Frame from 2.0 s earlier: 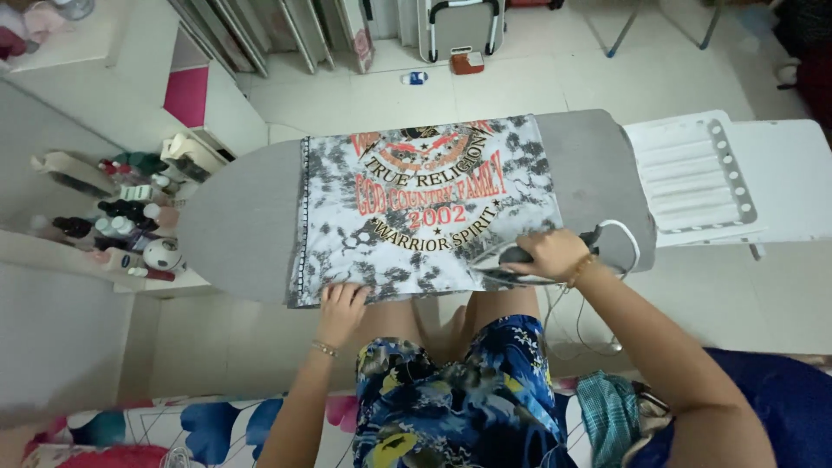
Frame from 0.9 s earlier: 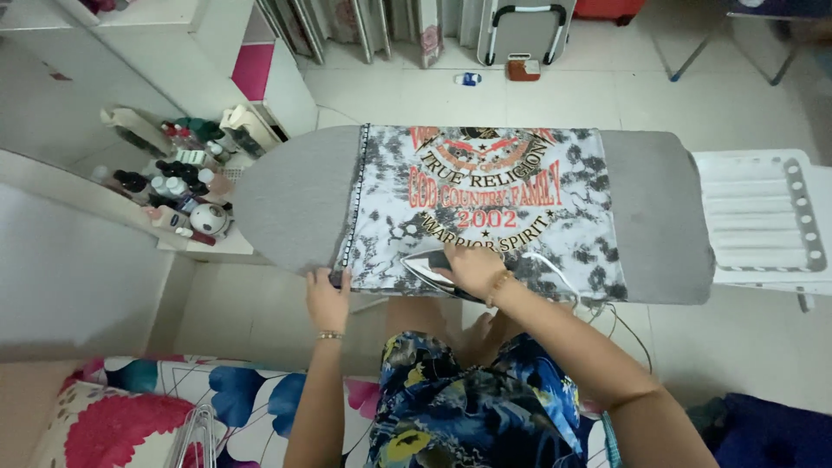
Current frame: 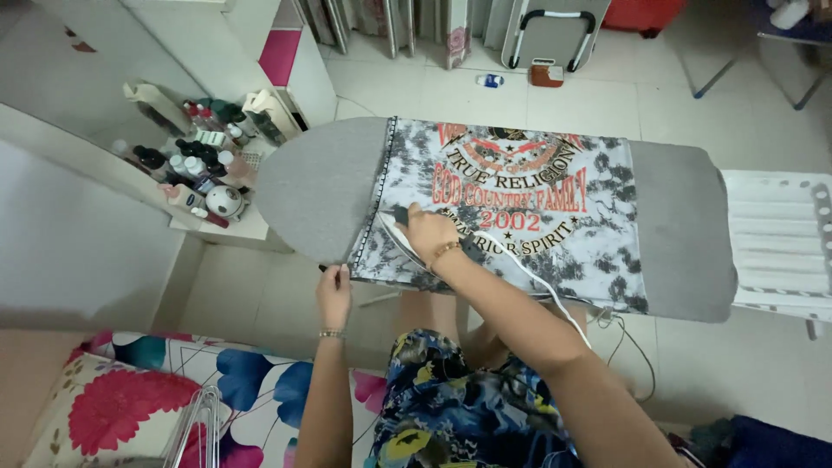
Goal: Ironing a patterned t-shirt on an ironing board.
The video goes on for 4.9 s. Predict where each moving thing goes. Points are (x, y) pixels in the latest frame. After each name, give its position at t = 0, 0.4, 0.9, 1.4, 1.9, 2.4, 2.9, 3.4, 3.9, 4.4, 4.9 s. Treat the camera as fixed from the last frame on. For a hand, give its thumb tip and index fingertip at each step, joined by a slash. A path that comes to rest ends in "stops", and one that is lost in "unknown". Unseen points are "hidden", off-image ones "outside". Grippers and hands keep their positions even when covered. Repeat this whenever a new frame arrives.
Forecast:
black and silver clothes iron: (410, 239) (414, 226) (409, 200) (406, 189) (395, 230) (396, 259) (389, 268) (418, 261) (502, 313) (641, 341) (695, 341)
left hand: (342, 268)/(348, 275) (343, 266)/(348, 273) (341, 269)/(348, 277) (343, 269)/(350, 275) (340, 273)/(347, 283) (340, 276)/(347, 282) (338, 277)/(347, 284) (338, 280)/(346, 288) (418, 249)/(413, 225) (438, 259)/(425, 229) (589, 320)/(598, 300)
right hand: (396, 230)/(416, 224) (412, 209)/(423, 208) (404, 175)/(408, 187) (404, 153)/(417, 159) (392, 212)/(404, 215) (388, 250)/(400, 243) (386, 264)/(393, 245) (411, 251)/(425, 243) (492, 308)/(513, 301) (640, 316)/(668, 327) (706, 311)/(732, 333)

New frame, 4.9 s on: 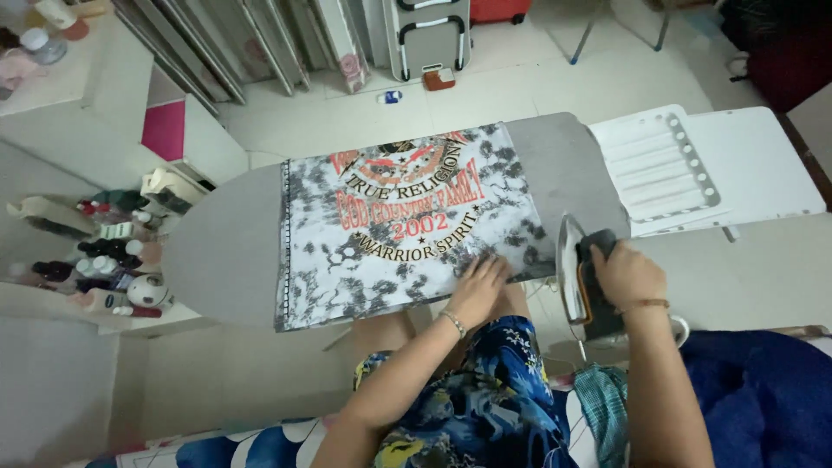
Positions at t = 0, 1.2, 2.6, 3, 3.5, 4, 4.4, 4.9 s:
grey tie-dye printed t-shirt: (410, 224) (410, 224) (410, 224) (410, 224) (410, 224) (410, 224) (412, 228) (420, 239)
black and silver clothes iron: (591, 279) (502, 167) (651, 168) (659, 152) (640, 172) (652, 182) stops
left hand: (506, 291)/(507, 270) (538, 302)/(546, 285) (525, 285)/(527, 246) (526, 284)/(527, 245) (523, 284)/(525, 243) (442, 288)/(442, 265) (303, 298)/(289, 303) (224, 359)/(218, 334)
right hand: (590, 251)/(618, 262) (492, 141)/(511, 139) (672, 157)/(682, 166) (656, 129)/(674, 138) (626, 145)/(652, 142) (573, 187)/(591, 172) (524, 232)/(534, 230) (611, 191)/(607, 197)

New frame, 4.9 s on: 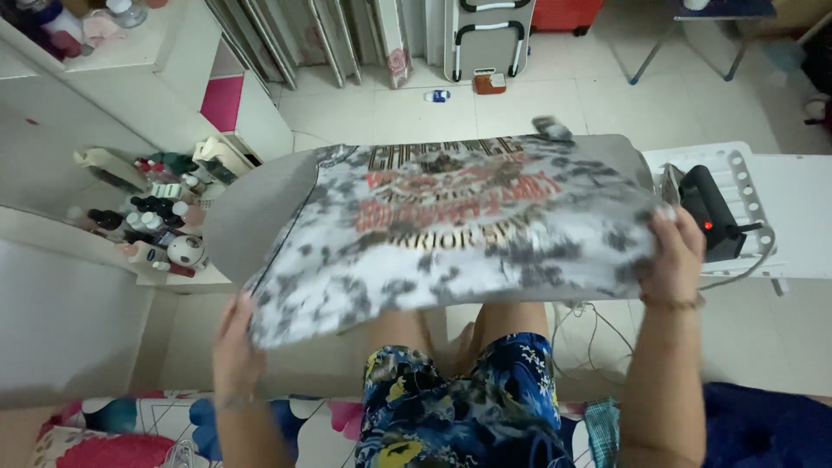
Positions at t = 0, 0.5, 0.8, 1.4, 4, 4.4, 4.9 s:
grey tie-dye printed t-shirt: (455, 234) (465, 295) (460, 268) (484, 254) (444, 263) (419, 250) (418, 248)
left hand: (254, 318)/(252, 294) (316, 362)/(318, 367) (312, 263)/(305, 261) (452, 293)/(441, 295) (268, 165)/(275, 169) (356, 173)/(342, 164) (311, 203)/(281, 198)
right hand: (657, 215)/(651, 220) (614, 343)/(613, 355) (584, 360)/(601, 369) (497, 269)/(496, 259) (644, 166)/(646, 158) (529, 170)/(546, 162) (602, 200)/(612, 197)

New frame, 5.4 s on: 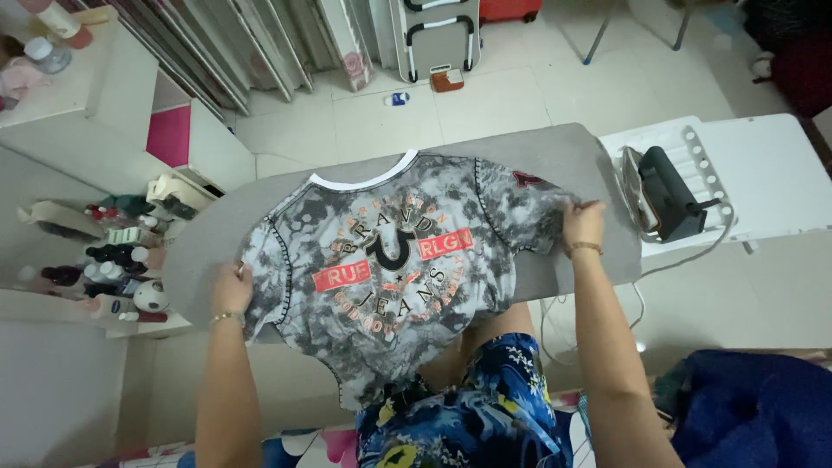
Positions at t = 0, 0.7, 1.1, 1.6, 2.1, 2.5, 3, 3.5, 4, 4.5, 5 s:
black and silver clothes iron: (660, 195) (660, 195) (660, 195) (660, 178) (544, 203) (544, 208) (560, 228) (574, 220) (518, 185) (570, 217) (449, 184)
left hand: (246, 266)/(243, 272) (230, 301)/(229, 304) (214, 286)/(213, 293) (471, 264)/(463, 248) (506, 268)/(497, 254) (501, 260)/(496, 262) (498, 259)/(494, 261) (498, 259)/(492, 258) (499, 260)/(492, 257) (327, 263)/(315, 255) (243, 270)/(237, 272)
right hand: (568, 205)/(581, 208) (629, 208)/(653, 196) (673, 182)/(699, 190) (650, 162)/(676, 168) (525, 196)/(549, 183) (526, 206)/(552, 199) (546, 232)/(564, 212) (562, 221)/(584, 205) (502, 172)/(527, 173) (558, 211)/(584, 205) (439, 173)/(460, 168)

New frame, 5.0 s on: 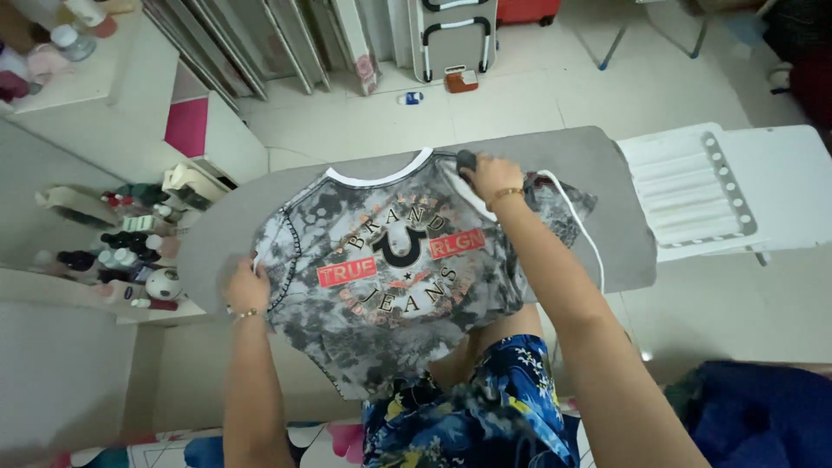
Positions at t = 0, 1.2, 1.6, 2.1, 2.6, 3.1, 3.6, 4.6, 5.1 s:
black and silver clothes iron: (474, 186) (504, 220) (511, 253) (598, 229) (672, 195) (687, 195) stops
left hand: (260, 265)/(254, 267) (244, 261)/(243, 262) (247, 257)/(239, 260) (351, 307)/(342, 300) (319, 337)/(308, 334) (282, 334)/(268, 339) (296, 338)/(297, 341) (265, 296)/(249, 286) (262, 251)/(245, 247)
right hand: (463, 175)/(484, 171) (493, 203)/(521, 198) (508, 234)/(534, 237) (607, 215)/(628, 222) (678, 171)/(703, 181) (658, 178)/(696, 161) (538, 280)/(545, 289) (526, 238)/(532, 219) (660, 157)/(697, 152)

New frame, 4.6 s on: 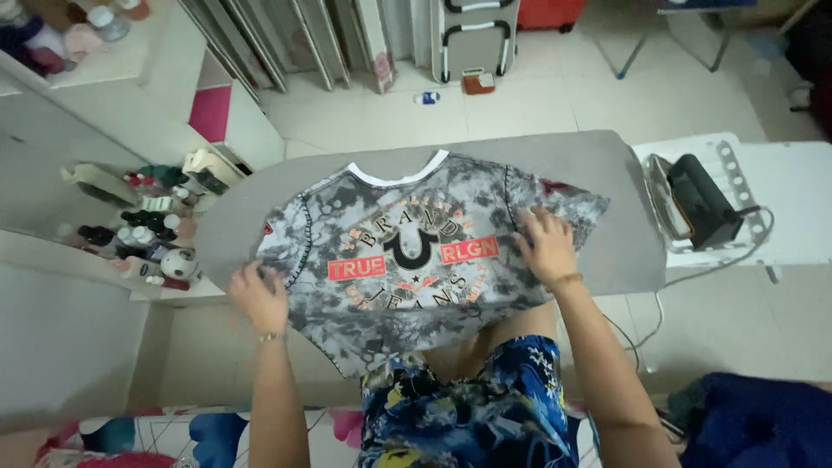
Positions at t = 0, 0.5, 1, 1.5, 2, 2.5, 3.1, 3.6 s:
left hand: (269, 275)/(255, 265) (269, 232)/(253, 228) (266, 247)/(255, 249) (257, 217)/(260, 230) (281, 209)/(273, 210) (328, 265)/(332, 255) (303, 246)/(285, 238) (223, 222)/(211, 217)
right hand: (525, 233)/(531, 215) (660, 160)/(696, 157) (361, 215)/(350, 197) (337, 197)/(334, 177) (351, 167)/(359, 158) (300, 216)/(325, 208) (317, 231)/(322, 225) (355, 172)/(367, 151)

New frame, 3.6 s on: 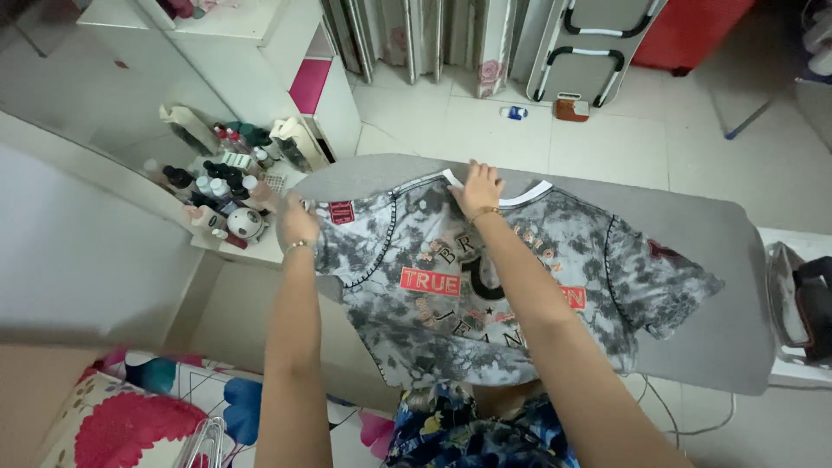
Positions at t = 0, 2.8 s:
black and silver clothes iron: (799, 302) (768, 177)
left hand: (311, 207)/(300, 198) (300, 224)/(279, 229)
right hand: (451, 187)/(468, 169) (747, 158)/(751, 165)

